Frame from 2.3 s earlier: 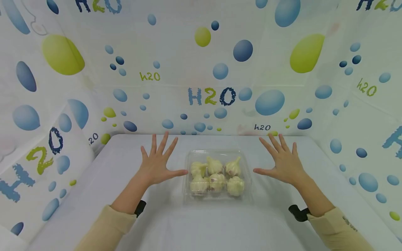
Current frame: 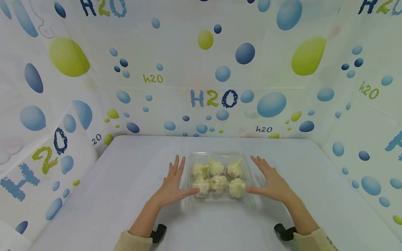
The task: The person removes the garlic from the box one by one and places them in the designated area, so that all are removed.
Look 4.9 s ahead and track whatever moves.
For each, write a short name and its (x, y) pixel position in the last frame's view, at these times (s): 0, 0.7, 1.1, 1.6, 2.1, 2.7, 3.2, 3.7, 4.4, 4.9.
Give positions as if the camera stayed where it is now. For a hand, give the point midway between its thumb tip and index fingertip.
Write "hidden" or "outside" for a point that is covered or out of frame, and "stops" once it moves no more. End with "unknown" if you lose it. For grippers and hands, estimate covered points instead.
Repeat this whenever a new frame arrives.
right hand: (243, 173) (242, 177) (240, 180) (239, 180) (240, 178) (240, 177) (240, 176) (240, 172) (239, 168) (239, 166)

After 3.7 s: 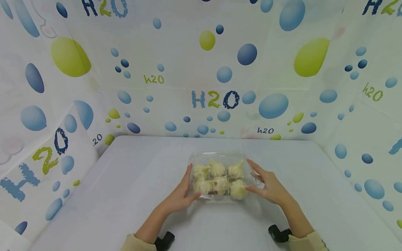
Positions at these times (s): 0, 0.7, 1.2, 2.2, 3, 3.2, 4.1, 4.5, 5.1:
clear plastic clamshell box: (220, 176) (220, 176) (220, 175) (220, 174) (220, 170) (221, 170) (220, 168) (220, 171) (219, 171)
right hand: (241, 174) (240, 170) (240, 167) (244, 151) (244, 145) (244, 143) (238, 145) (238, 150) (237, 151)

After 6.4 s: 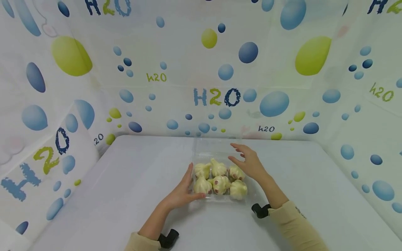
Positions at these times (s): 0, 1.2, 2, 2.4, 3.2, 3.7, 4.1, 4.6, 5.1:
white garlic bulb: (202, 171) (202, 171) (201, 170) (201, 170) (204, 166) (206, 159) (209, 157) (214, 156) (220, 156)
right hand: (225, 150) (196, 162) (195, 168) (195, 170) (197, 168) (196, 160) (199, 158) (203, 157) (209, 157)

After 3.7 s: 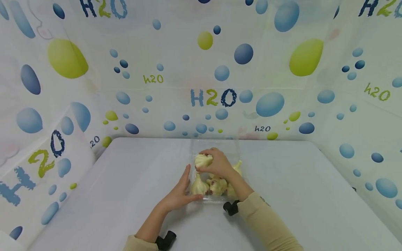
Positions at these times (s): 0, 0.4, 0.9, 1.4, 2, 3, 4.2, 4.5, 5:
white garlic bulb: (203, 161) (206, 159) (211, 157) (217, 158) (229, 158) (246, 158) (261, 157) (262, 160) (261, 164)
right hand: (193, 162) (196, 160) (200, 159) (206, 158) (218, 157) (236, 157) (252, 155) (253, 158) (253, 162)

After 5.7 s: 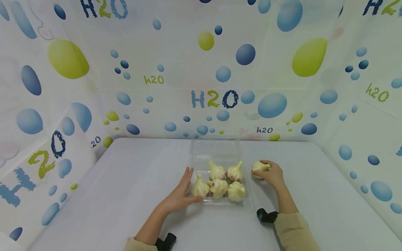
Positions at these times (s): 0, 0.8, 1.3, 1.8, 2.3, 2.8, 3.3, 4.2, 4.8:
right hand: (252, 166) (254, 163) (256, 159) (256, 156) (253, 155) (241, 155) (232, 155) (211, 162) (208, 164)

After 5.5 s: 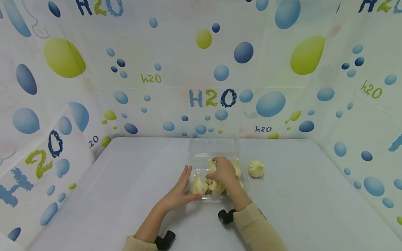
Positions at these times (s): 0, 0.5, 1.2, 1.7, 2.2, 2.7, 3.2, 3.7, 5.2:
white garlic bulb: (214, 169) (213, 169) (213, 169) (214, 167) (216, 164) (221, 162) (227, 161) (233, 160) (253, 155)
right hand: (205, 169) (205, 170) (205, 170) (206, 167) (209, 164) (216, 160) (221, 160) (227, 159) (245, 153)

